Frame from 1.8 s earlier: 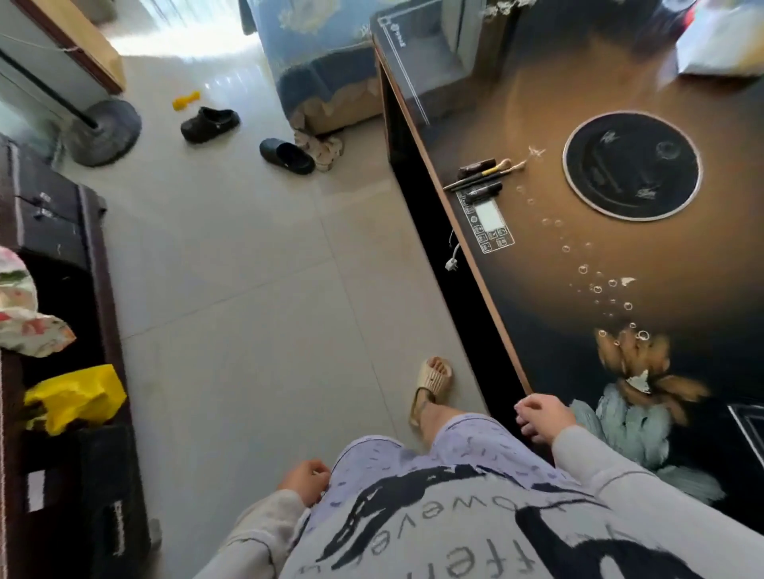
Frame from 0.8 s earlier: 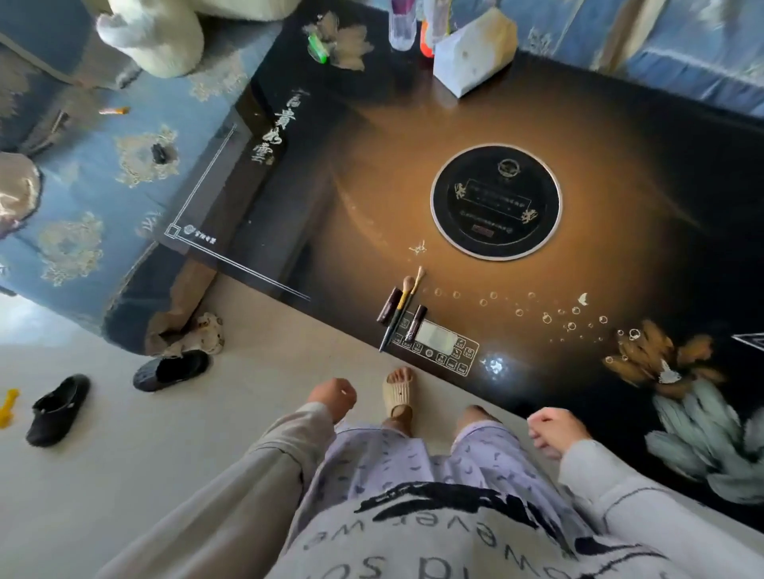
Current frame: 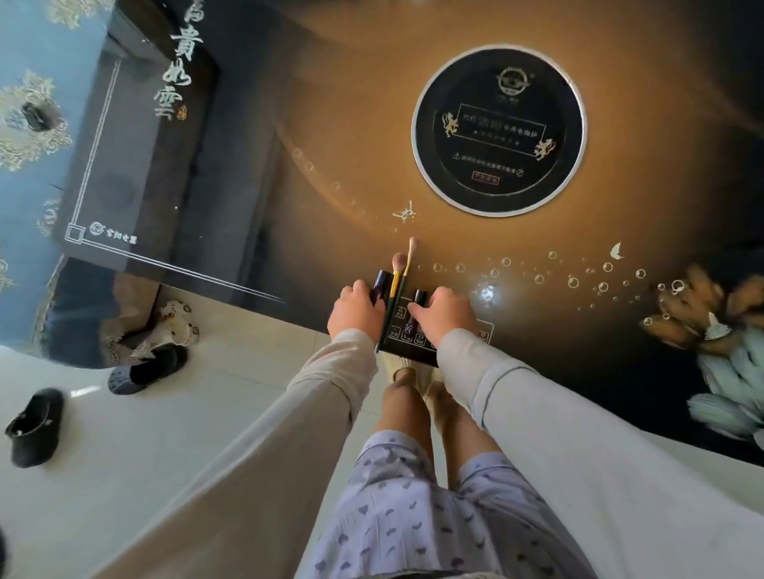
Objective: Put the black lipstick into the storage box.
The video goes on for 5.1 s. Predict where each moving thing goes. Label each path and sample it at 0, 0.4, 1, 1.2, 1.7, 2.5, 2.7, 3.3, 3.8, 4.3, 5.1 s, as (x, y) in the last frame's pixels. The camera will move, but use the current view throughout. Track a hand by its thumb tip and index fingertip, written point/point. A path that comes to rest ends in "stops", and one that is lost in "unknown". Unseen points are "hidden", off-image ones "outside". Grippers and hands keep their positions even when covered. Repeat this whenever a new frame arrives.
black lipstick: (380, 288) (360, 346) (372, 444) (398, 412) (460, 409) (658, 542) (703, 577) outside outside outside outside
black lipstick: (415, 313) (495, 377) (636, 516) (631, 562) outside outside outside outside outside outside outside
left hand: (376, 293)/(367, 289) (360, 361)/(354, 369) (357, 455)/(362, 462) (381, 417)/(389, 426) (453, 418)/(449, 399) (631, 533)/(657, 548) (688, 573)/outside outside outside outside outside
right hand: (412, 301)/(428, 305) (480, 365)/(496, 373) (628, 503)/(633, 507) (624, 549)/(627, 552) outside outside outside outside outside outside outside

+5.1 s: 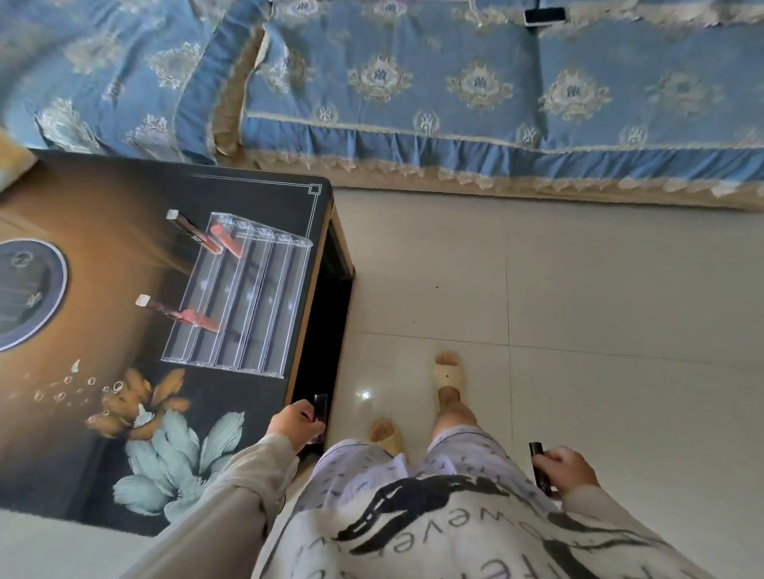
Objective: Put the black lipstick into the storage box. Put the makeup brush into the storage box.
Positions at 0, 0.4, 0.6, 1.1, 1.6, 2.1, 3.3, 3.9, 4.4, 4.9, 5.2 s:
black lipstick: (320, 415) (343, 408) (358, 413) (312, 406) (275, 370) (225, 338) (222, 332) (222, 326) stops
black lipstick: (540, 468) (519, 306) (499, 263) (414, 245) (362, 234) (263, 220) (244, 242) stops
left hand: (315, 426)/(313, 424) (348, 421)/(343, 417) (369, 427)/(366, 423) (324, 416)/(314, 412) (286, 373)/(281, 373) (240, 331)/(230, 331) (228, 328)/(220, 333) (231, 323)/(223, 328) (243, 346)/(236, 348) (335, 410)/(343, 408) (356, 410)/(358, 403)
right hand: (534, 464)/(540, 471) (510, 305)/(517, 306) (492, 264)/(494, 264) (410, 247)/(413, 245) (358, 238)/(359, 234) (266, 226)/(261, 225) (247, 244)/(238, 245) (248, 246)/(239, 243) (293, 233)/(284, 232) (349, 235)/(353, 240) (323, 233)/(329, 238)

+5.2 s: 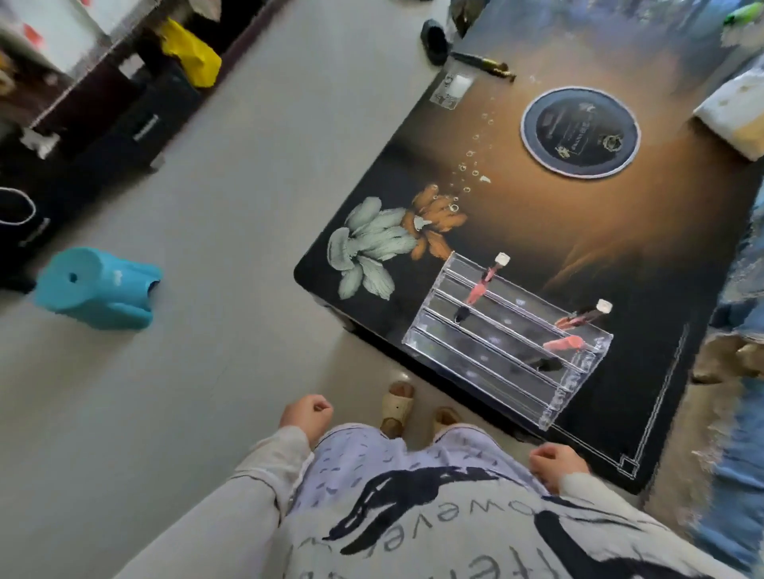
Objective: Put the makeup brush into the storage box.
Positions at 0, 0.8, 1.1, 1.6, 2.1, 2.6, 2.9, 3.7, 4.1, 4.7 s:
left hand: (325, 412)/(332, 415) (298, 568)/(308, 568) (197, 532)/(211, 529) (119, 423)/(114, 422) (101, 321)/(104, 315) (112, 174)/(106, 168) (133, 110)/(128, 102) (245, 41)/(244, 36) outside outside
right hand: (537, 461)/(530, 463) (416, 398)/(412, 411) (356, 390)/(360, 396) (284, 343)/(288, 349) (249, 226)/(242, 230) (250, 206)/(250, 215) (247, 191)/(245, 199) (346, 78)/(340, 75) (359, 70)/(352, 56) (350, 58)/(343, 66)

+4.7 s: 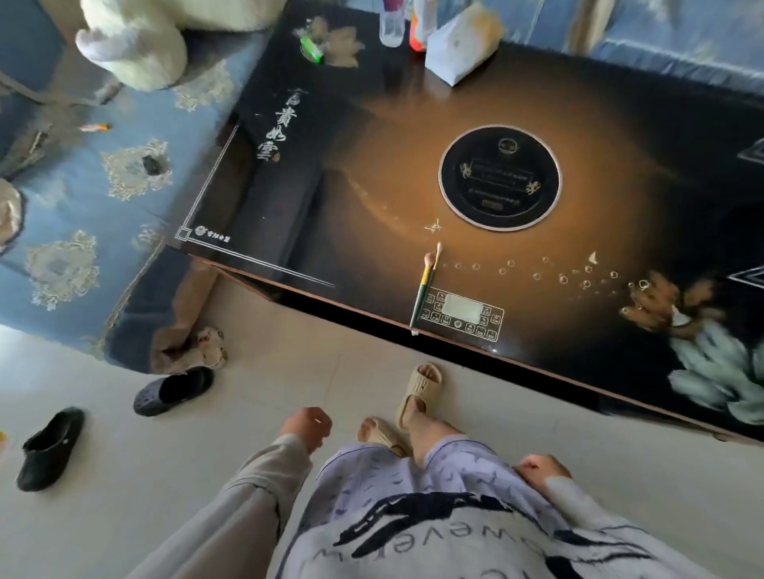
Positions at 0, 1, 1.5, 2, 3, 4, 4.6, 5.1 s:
large makeup brush with gold band: (421, 290) (422, 279) (393, 304) (330, 368) (465, 375) outside outside outside
slim makeup brush with pale tip: (430, 281) (433, 271) (462, 313) (522, 416) outside outside outside outside
left hand: (317, 426)/(328, 429) (419, 288)/(410, 289) (392, 310)/(388, 311) (329, 378)/(330, 383) (458, 376)/(456, 374) outside outside outside
right hand: (516, 468)/(516, 479) (434, 266)/(437, 270) (453, 308)/(460, 315) (517, 415)/(516, 414) outside outside outside outside

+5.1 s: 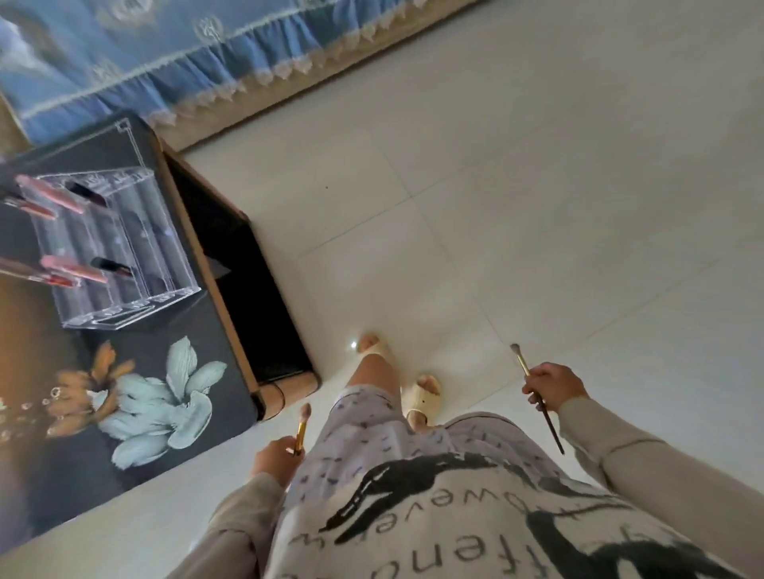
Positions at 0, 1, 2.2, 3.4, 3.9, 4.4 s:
large makeup brush with gold band: (298, 444) (238, 268) (212, 269) (251, 258) (174, 234) (154, 220)
slim makeup brush with pale tip: (536, 393) (397, 152) (211, 106) (137, 228) stops
left hand: (293, 452)/(300, 450) (247, 275)/(246, 271) (218, 268)/(217, 263) (251, 253)/(251, 251) (173, 230)/(173, 227) (143, 218)/(154, 214)
right hand: (530, 383)/(525, 382) (399, 153)/(396, 152) (210, 102)/(202, 103) (131, 218)/(130, 237) (126, 152)/(124, 170) (156, 93)/(165, 105)

